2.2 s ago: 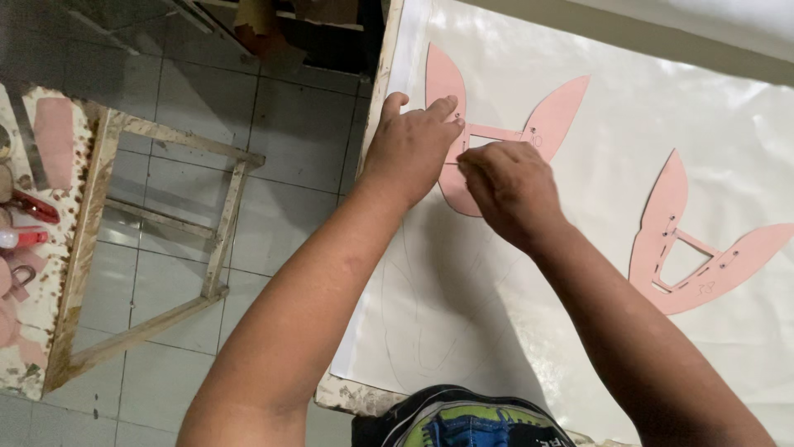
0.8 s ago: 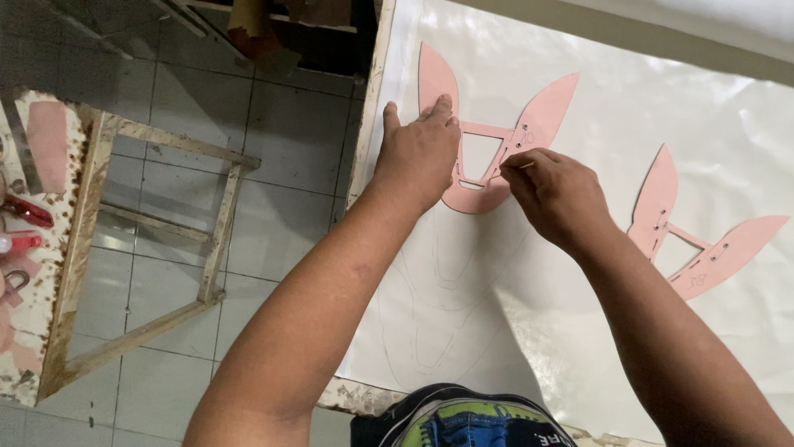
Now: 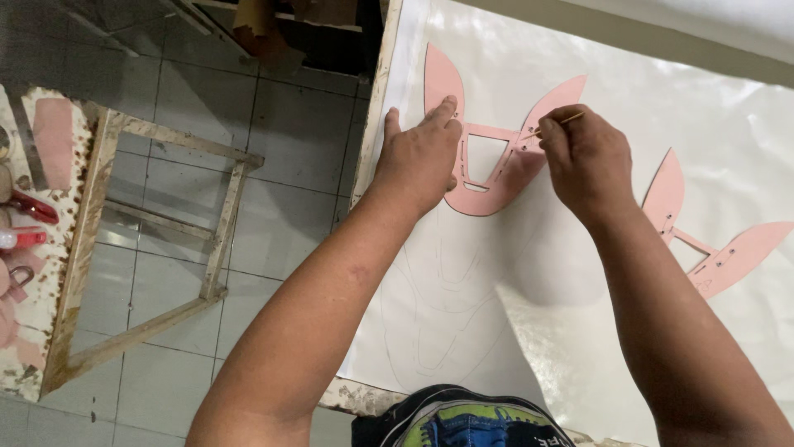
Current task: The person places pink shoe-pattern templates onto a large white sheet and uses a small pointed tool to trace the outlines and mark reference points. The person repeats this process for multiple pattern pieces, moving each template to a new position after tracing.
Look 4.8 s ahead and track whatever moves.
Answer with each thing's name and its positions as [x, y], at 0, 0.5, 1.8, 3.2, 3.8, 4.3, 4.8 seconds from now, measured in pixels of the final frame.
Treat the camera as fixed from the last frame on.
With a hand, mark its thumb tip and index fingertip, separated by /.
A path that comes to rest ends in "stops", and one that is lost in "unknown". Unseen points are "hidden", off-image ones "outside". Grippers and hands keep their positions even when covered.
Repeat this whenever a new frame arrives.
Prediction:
thin gold pointed marking tool: [553, 125] [556, 141] [487, 139] [489, 116] [493, 93] [447, 147] [439, 96]
left hand: [449, 183]/[450, 135] [449, 184]/[450, 134] [446, 175]/[448, 133] [437, 161]/[447, 135] [479, 164]/[466, 132] [496, 185]/[487, 169] [477, 184]/[466, 176]
right hand: [547, 123]/[549, 125] [549, 139]/[553, 136] [486, 141]/[485, 133] [481, 119]/[478, 115] [489, 94]/[493, 84] [444, 156]/[440, 153] [436, 98]/[432, 104]

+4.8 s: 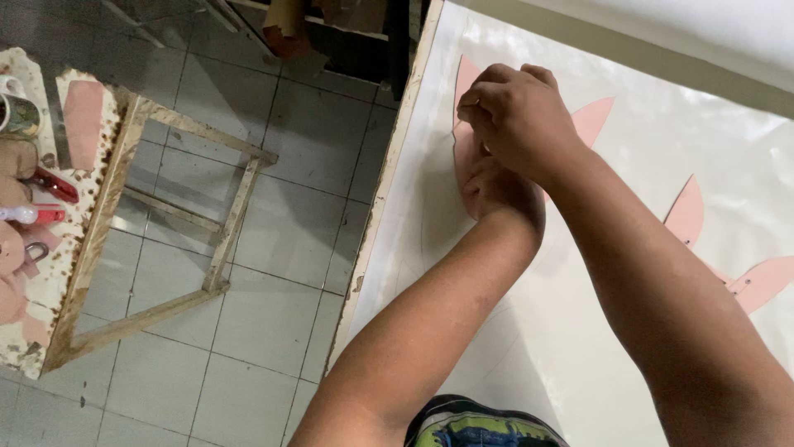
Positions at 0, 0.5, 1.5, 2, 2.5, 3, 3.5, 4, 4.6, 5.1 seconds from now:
pink U-shaped shoe template: [517, 150] [524, 185] [527, 325] [526, 322] [526, 322] [526, 322] [499, 343] [470, 333] [406, 326] [387, 347]
pink U-shaped shoe template: [712, 271] [712, 271] [712, 271] [712, 271] [712, 271] [712, 271] [712, 271] [712, 271] [620, 323] [630, 376]
thin gold pointed marking tool: [471, 107] [493, 150] [530, 227] [525, 230] [527, 230] [598, 284] [539, 373] hidden hidden hidden
left hand: [496, 196]/[486, 187] [485, 236]/[479, 192] [483, 377]/[490, 329] [484, 377]/[489, 331] [483, 376]/[490, 331] [479, 374]/[492, 328] [463, 355]/[439, 309] [435, 368]/[439, 350] [367, 361]/[375, 346] [336, 373]/[344, 370]
right hand: [469, 108]/[464, 114] [554, 222]/[554, 195] [514, 224]/[506, 217] [511, 228]/[503, 220] [512, 226]/[503, 220] [597, 288]/[583, 268] [525, 391]/[543, 349] [581, 368]/[596, 339] [561, 391]/[576, 367] [563, 407]/[585, 392]

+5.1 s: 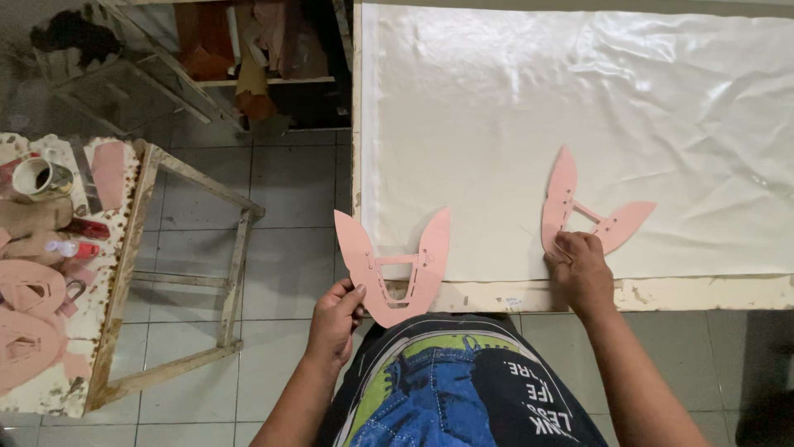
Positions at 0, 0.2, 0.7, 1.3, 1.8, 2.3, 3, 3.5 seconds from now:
pink U-shaped shoe template: [397, 260] [399, 258] [434, 235] [550, 228] [544, 218] [546, 218] [544, 217] [621, 144]
pink U-shaped shoe template: [587, 212] [596, 218] [671, 178] [698, 178] stops
thin gold pointed marking tool: hidden hidden hidden [624, 228] [605, 219] [611, 223] [611, 224] [699, 161]
left hand: [361, 287]/[367, 286] [367, 288]/[371, 286] [408, 272]/[411, 267] [514, 252]/[505, 240] [515, 256]/[505, 213] [520, 255]/[505, 212] [523, 256]/[504, 208] [504, 267]/[491, 225]
right hand: [551, 256]/[561, 238] [549, 256]/[576, 228] [627, 229]/[650, 192] [599, 240]/[592, 237] [591, 229]/[600, 220] [593, 231]/[602, 206] [591, 229]/[599, 220] [677, 167]/[678, 164]

